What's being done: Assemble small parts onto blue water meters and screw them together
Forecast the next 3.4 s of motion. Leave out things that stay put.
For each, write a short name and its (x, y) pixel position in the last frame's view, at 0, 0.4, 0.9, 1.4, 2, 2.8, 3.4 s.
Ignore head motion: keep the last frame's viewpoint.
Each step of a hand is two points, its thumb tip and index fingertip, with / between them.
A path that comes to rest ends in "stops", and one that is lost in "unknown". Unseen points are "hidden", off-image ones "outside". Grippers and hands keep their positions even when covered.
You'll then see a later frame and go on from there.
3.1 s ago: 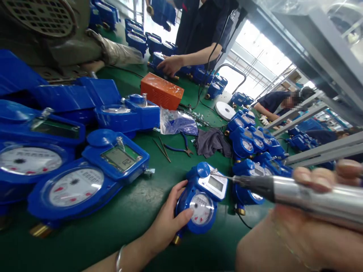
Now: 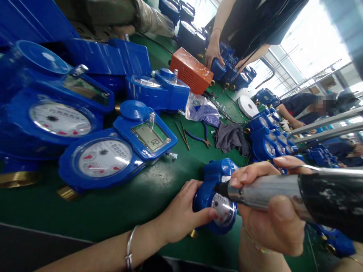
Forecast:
silver and black electric screwdriver: (294, 196) (292, 192) (293, 192) (291, 189) (286, 190) (283, 190) (285, 187)
right hand: (276, 204)/(287, 167) (285, 201)/(292, 163) (280, 200)/(287, 166) (279, 196)/(283, 166) (280, 196)/(281, 164) (278, 200)/(286, 170) (272, 199)/(278, 168)

